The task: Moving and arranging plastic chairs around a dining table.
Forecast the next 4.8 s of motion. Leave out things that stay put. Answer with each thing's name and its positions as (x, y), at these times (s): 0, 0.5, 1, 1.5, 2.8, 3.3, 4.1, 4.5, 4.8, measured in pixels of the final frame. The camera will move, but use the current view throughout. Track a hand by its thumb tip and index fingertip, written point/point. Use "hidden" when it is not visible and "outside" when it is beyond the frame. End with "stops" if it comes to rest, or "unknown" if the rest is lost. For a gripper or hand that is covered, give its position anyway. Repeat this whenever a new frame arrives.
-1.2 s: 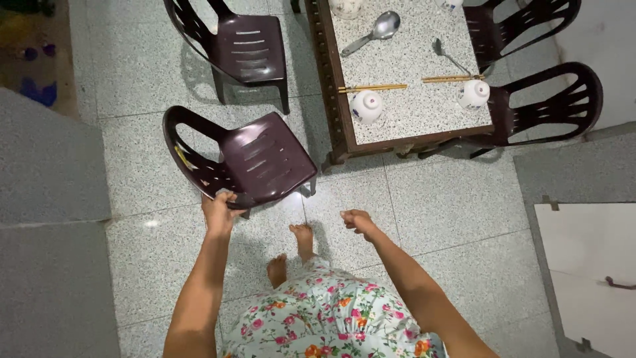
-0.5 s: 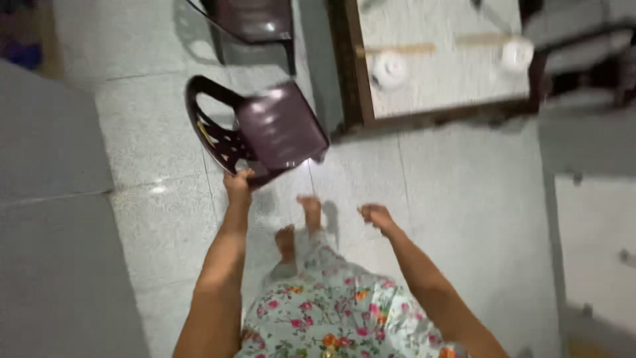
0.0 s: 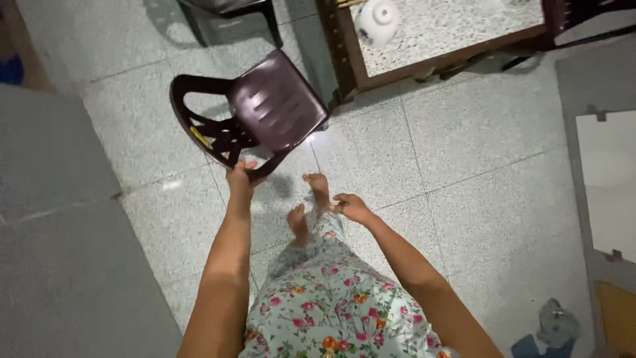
left hand: (244, 156)/(239, 151) (251, 158)/(245, 152) (242, 160)/(232, 148) (258, 198)/(263, 196) (331, 190)/(330, 193) (406, 147)/(404, 148) (426, 138)/(428, 136) (441, 130)/(441, 131) (456, 123)/(455, 124)
right hand: (333, 208)/(334, 199) (363, 217)/(369, 212) (369, 215)/(375, 210) (351, 200)/(356, 193) (447, 255)/(450, 250) (498, 232)/(500, 227) (507, 207)/(507, 202) (528, 200)/(526, 199) (534, 192)/(531, 191)

